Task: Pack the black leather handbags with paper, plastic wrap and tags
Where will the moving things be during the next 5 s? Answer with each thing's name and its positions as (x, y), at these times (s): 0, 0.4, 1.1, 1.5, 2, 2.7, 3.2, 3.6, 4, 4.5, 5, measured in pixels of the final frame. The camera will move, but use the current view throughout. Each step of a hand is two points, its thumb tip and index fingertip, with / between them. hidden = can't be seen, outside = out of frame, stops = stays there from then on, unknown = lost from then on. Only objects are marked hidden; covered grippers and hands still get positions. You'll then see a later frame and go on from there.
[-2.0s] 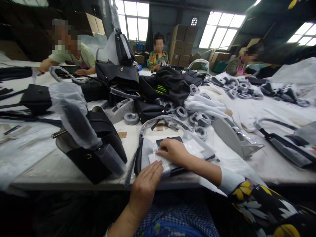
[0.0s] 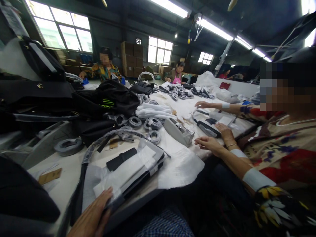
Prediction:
black handbag wrapped in white paper: (127, 172) (127, 174) (106, 183) (114, 177) (114, 179) (117, 181) (115, 182) (111, 179) (116, 178) (119, 179) (127, 176)
left hand: (106, 210)/(110, 192) (107, 211)/(110, 191) (96, 213)/(107, 196) (98, 212)/(109, 195) (100, 210)/(110, 194) (100, 209)/(110, 196) (101, 211)/(112, 197) (98, 211)/(109, 197) (99, 212)/(110, 198) (102, 209)/(112, 195) (79, 202)/(78, 187)
right hand: (195, 140)/(195, 143) (200, 145)/(195, 145) (89, 186)/(95, 206) unknown

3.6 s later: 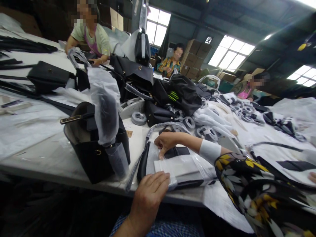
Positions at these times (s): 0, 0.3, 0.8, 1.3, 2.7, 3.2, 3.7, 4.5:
black handbag wrapped in white paper: (175, 166) (180, 168) (179, 170) (182, 171) (187, 173) (196, 179) (196, 179) (195, 190)
coiled strap in plastic wrap: (139, 118) (139, 118) (139, 118) (139, 118) (139, 118) (155, 117) (189, 115) (184, 134)
left hand: (165, 186)/(171, 180) (166, 187)/(172, 182) (165, 186)/(173, 180) (153, 168)/(151, 156) (172, 120)/(170, 122) unknown
right hand: (160, 159)/(161, 150) (160, 156)/(155, 142) (158, 153)/(158, 150) (202, 149)/(203, 141) (216, 148)/(206, 137) (220, 172)/(204, 164) unknown

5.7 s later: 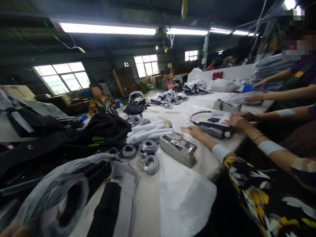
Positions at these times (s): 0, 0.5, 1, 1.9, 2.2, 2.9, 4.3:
black handbag wrapped in white paper: hidden hidden (98, 228) outside outside outside outside
coiled strap in plastic wrap: hidden hidden (79, 203) (61, 213) (59, 212) (44, 221) (43, 219)
white paper strip: hidden (185, 128) (173, 130) (137, 168) (131, 155) (50, 211) (53, 216)
right hand: (185, 130)/(186, 129) (187, 128)/(189, 126) (176, 129)/(177, 130) (141, 167)/(142, 168) (134, 161)/(136, 161) outside/(58, 233) outside/(55, 225)

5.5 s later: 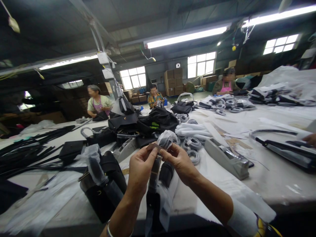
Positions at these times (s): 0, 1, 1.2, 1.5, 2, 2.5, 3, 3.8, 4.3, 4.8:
black handbag wrapped in white paper: (160, 191) (164, 196) (160, 190) (161, 188) (163, 181) (163, 182) (164, 180) (160, 195) stops
white paper strip: (161, 145) (160, 144) (158, 148) (158, 148) (159, 150) (157, 150) (159, 150) (160, 150) (161, 150) (163, 152)
left hand: (159, 148)/(158, 144) (162, 160)/(157, 142) (157, 154)/(155, 146) (163, 152)/(159, 147) (163, 152)/(157, 147) (162, 152)/(156, 147) (164, 152)/(157, 147) (164, 155)/(160, 150) (163, 154)/(159, 149) (165, 155)/(162, 152)
right hand: (161, 151)/(162, 150) (160, 151)/(161, 157) (163, 151)/(159, 155) (163, 152)/(160, 153) (232, 148)/(236, 154) (248, 151)/(248, 155) (250, 170)/(252, 172) (162, 152)/(168, 160) (167, 154)/(166, 155) (167, 153)/(169, 155)

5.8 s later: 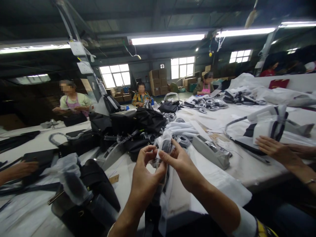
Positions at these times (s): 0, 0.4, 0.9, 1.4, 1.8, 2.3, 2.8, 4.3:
coiled strap in plastic wrap: (166, 148) (156, 153) (162, 148) (162, 148) hidden hidden hidden hidden
brown hang tag with string: hidden (144, 160) (146, 158) (144, 155) (145, 150) (146, 153) (134, 154) (128, 167)
left hand: (165, 160)/(153, 147) (127, 175)/(126, 167) (148, 162)/(146, 161) (143, 152)/(143, 153) (137, 134)/(138, 133) (134, 135)/(136, 133) (119, 132)/(124, 127) (117, 121)/(118, 123)
right hand: (160, 151)/(162, 138) (162, 146)/(160, 142) (174, 156)/(175, 145) (181, 161)/(178, 154) (159, 146)/(152, 135) (147, 154)/(141, 143) (152, 143)/(145, 132) (141, 155)/(142, 158)

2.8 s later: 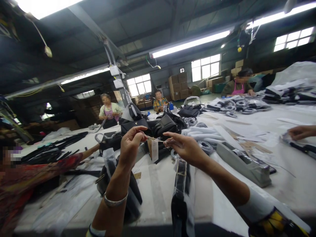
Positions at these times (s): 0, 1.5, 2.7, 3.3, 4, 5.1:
brown hang tag with string: (154, 149) (150, 156) (192, 163) (189, 180) (188, 185) (180, 186)
left hand: (143, 133)/(146, 129) (142, 125)/(143, 126) (167, 145)/(168, 149) (188, 188)/(188, 187) (183, 185)/(186, 183) (185, 191)/(179, 163)
right hand: (169, 144)/(163, 134) (160, 153)/(161, 156) (195, 163)/(187, 166) (186, 181)/(192, 197) (185, 179)/(187, 193) (181, 193)/(173, 154)

